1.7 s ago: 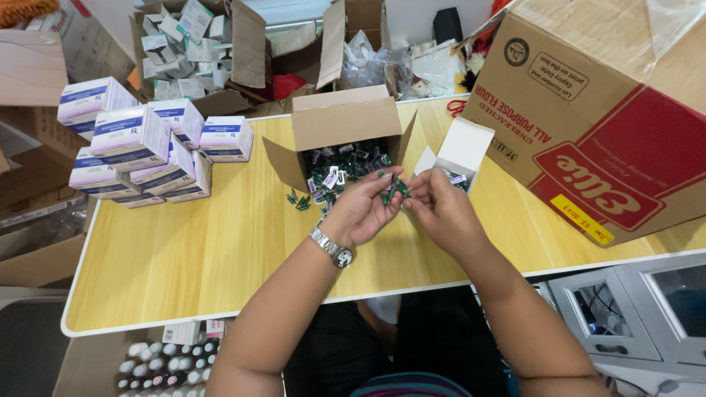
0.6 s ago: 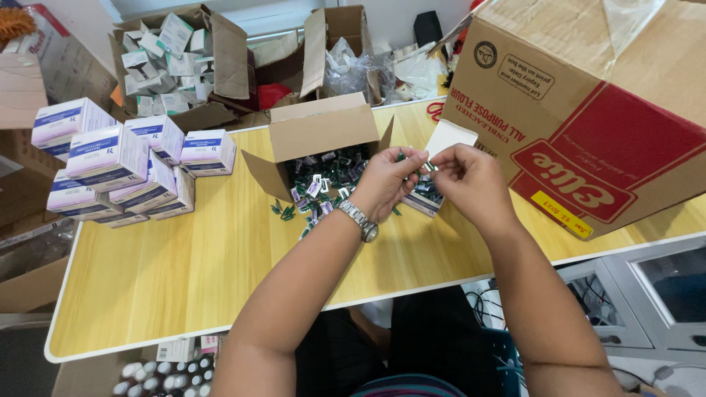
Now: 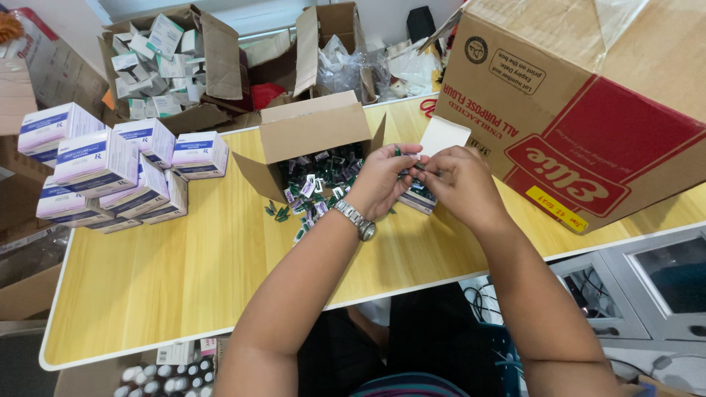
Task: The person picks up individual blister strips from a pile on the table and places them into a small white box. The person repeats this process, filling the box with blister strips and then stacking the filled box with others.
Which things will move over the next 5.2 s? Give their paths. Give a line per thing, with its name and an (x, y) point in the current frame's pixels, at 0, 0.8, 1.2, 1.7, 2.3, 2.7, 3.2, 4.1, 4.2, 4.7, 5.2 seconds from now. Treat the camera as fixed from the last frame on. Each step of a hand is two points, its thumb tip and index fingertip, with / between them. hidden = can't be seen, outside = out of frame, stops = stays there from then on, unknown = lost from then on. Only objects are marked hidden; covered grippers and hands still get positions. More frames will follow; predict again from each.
handful of green blister strips: (410, 162) (441, 168) (433, 170) (417, 176) (399, 184) (404, 183) (409, 166) hidden hidden hidden hidden
left hand: (413, 156)/(417, 149) (441, 168)/(438, 168) (425, 165)/(427, 163) (439, 172)/(426, 166) (406, 158)/(409, 177) (405, 183)/(413, 173) (413, 154)/(419, 151) (413, 169)/(417, 157) (417, 166)/(427, 158) (394, 211)/(387, 198) (335, 247)/(313, 205)
right hand: (424, 178)/(429, 173) (452, 177)/(457, 173) (443, 168)/(451, 166) (447, 168)/(453, 162) (422, 173)/(421, 162) (422, 180)/(425, 166) (438, 159)/(437, 154) (439, 171)/(445, 153) (446, 166)/(452, 153) (398, 212)/(400, 204) (347, 233)/(347, 206)

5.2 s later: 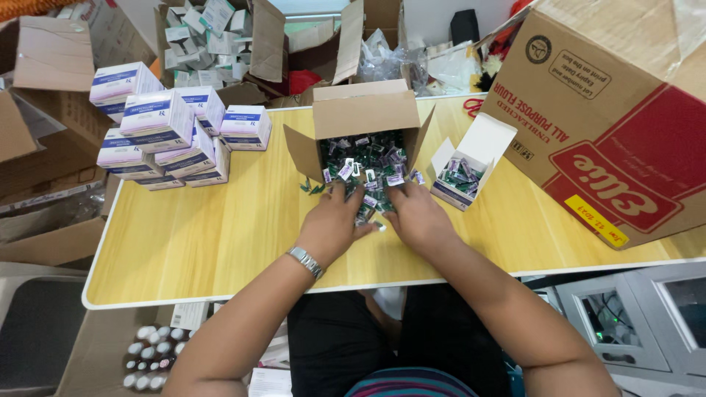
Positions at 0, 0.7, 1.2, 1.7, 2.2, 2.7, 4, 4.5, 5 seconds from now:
handful of green blister strips: hidden (354, 189) (359, 205) (401, 178) (447, 174) (439, 185) (427, 192) (431, 186) (429, 194)
left hand: (374, 229)/(356, 184) (358, 171)/(365, 174) (363, 187)/(369, 192) (427, 177)/(421, 178) (466, 147)/(470, 152) (443, 142)/(464, 165) (432, 142)/(455, 169) (424, 141)/(444, 162) (424, 151)/(450, 169)
right hand: (387, 216)/(390, 190) (405, 182)/(398, 187) (475, 152)/(474, 144) (494, 138)/(496, 132) (504, 172)/(505, 164) (451, 178)/(455, 165) (451, 175)/(456, 166) (440, 203)/(437, 177) (460, 170)/(462, 162)

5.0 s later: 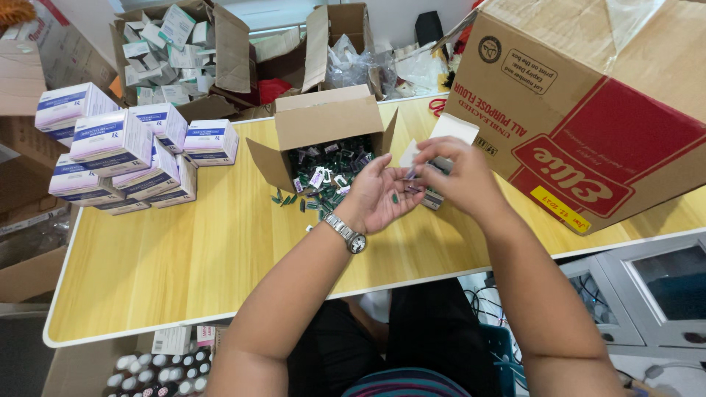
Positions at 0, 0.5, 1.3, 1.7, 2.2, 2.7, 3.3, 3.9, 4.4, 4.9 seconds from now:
left hand: (388, 155)/(414, 171) (386, 151)/(407, 163) (379, 169)/(401, 171) (332, 224)/(304, 197) (278, 206)/(272, 187) (308, 206)/(307, 194) (437, 172)/(442, 155) (459, 149)/(449, 148) (339, 192)/(334, 191) (347, 205)/(344, 198)
right hand: (421, 171)/(422, 164) (414, 183)/(417, 172) (433, 170)/(437, 161) (387, 198)/(393, 180) (337, 213)/(335, 194) (341, 196)/(346, 188) (336, 213)/(328, 193) (337, 211)/(332, 197) (423, 161)/(430, 143) (366, 217)/(369, 208)

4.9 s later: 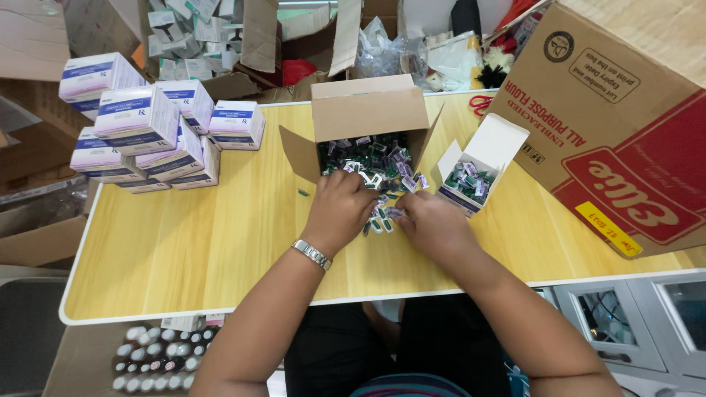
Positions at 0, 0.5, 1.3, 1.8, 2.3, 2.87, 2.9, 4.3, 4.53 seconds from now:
handful of green blister strips: hidden hidden hidden (350, 184) (349, 185) (357, 187) (357, 187) (364, 196) (368, 200)
left hand: (376, 202)/(374, 194) (375, 197)/(374, 192) (367, 201)/(364, 180) (362, 185)/(362, 176) (344, 175)/(353, 170) (362, 185)/(366, 181) (361, 184)/(366, 181) (378, 197)/(382, 195) (378, 200)/(381, 190)
right hand: (396, 217)/(400, 207) (467, 177)/(479, 156) (448, 168)/(459, 140) (375, 198)/(376, 191) (398, 175)/(391, 179) (385, 193)/(378, 176) (388, 193)/(382, 177) (408, 199)/(409, 183) (395, 205)/(398, 196)

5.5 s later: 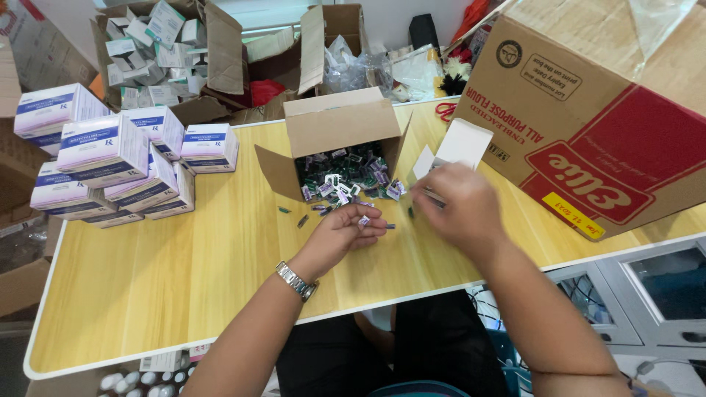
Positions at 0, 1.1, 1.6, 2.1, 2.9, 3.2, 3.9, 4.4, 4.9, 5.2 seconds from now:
small white and purple medicine box: (441, 174) (441, 174) (441, 174) (441, 174) (441, 174) (441, 174) (441, 174) (464, 179) (469, 190) (464, 188)
left hand: (362, 224)/(376, 214) (385, 228)/(384, 220) (438, 193)/(435, 185) (375, 197)/(381, 196) (358, 247)/(346, 236) (353, 246)/(343, 237) (440, 180)/(439, 159) (446, 206)/(438, 166) (447, 219)/(463, 185) (440, 211)/(436, 177)
right hand: (413, 199)/(418, 193) (413, 219)/(411, 217) (455, 210)/(458, 206) (390, 206)/(394, 195) (374, 222)/(369, 212) (392, 203)/(397, 203) (482, 180)/(508, 152) (464, 170)/(465, 159) (482, 152)/(476, 148) (473, 182)/(464, 175)

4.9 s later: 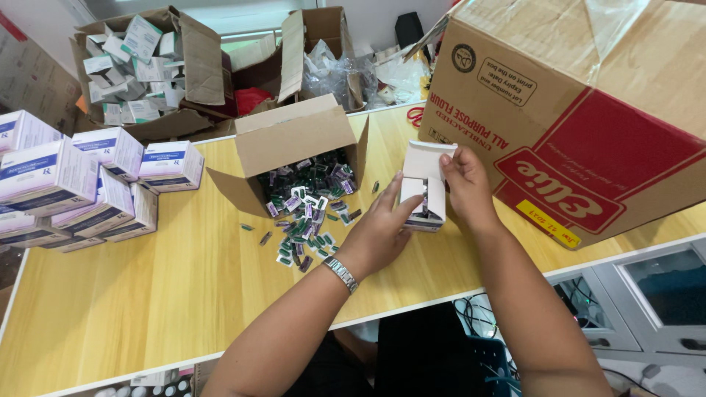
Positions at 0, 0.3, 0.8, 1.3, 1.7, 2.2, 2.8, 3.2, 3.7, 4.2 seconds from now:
small white and purple medicine box: (424, 198) (413, 198) (411, 200) (408, 196) (369, 213) outside outside outside (2, 287) (4, 287)
small white and purple medicine box: (46, 178) (46, 178) (46, 178) (46, 178) (46, 178) (46, 178) (40, 182) outside (56, 274) (86, 279)
small white and purple medicine box: (22, 228) (22, 228) (22, 228) (22, 228) (22, 228) (22, 228) (22, 228) (22, 228) (22, 228) (30, 199)
small white and purple medicine box: (97, 212) (97, 212) (97, 212) (97, 212) (97, 212) (97, 212) (97, 212) (97, 212) (97, 212) (96, 190)
left hand: (407, 228)/(419, 193) (400, 219)/(393, 185) (395, 216)/(385, 183) (407, 226)/(398, 205) (391, 242)/(373, 200) (111, 314)/(39, 324) (85, 190)/(12, 181) (37, 286)/outside (91, 286)/(52, 278) (79, 222)/(17, 202)
right hand: (444, 157)/(437, 153) (428, 190)/(419, 183) (411, 202)/(412, 187) (414, 199)/(416, 182) (393, 225)/(398, 180) (385, 240)/(389, 217) (392, 236)/(394, 224) (345, 239)/(345, 234) (124, 278)/(95, 243) (118, 224)/(98, 184)

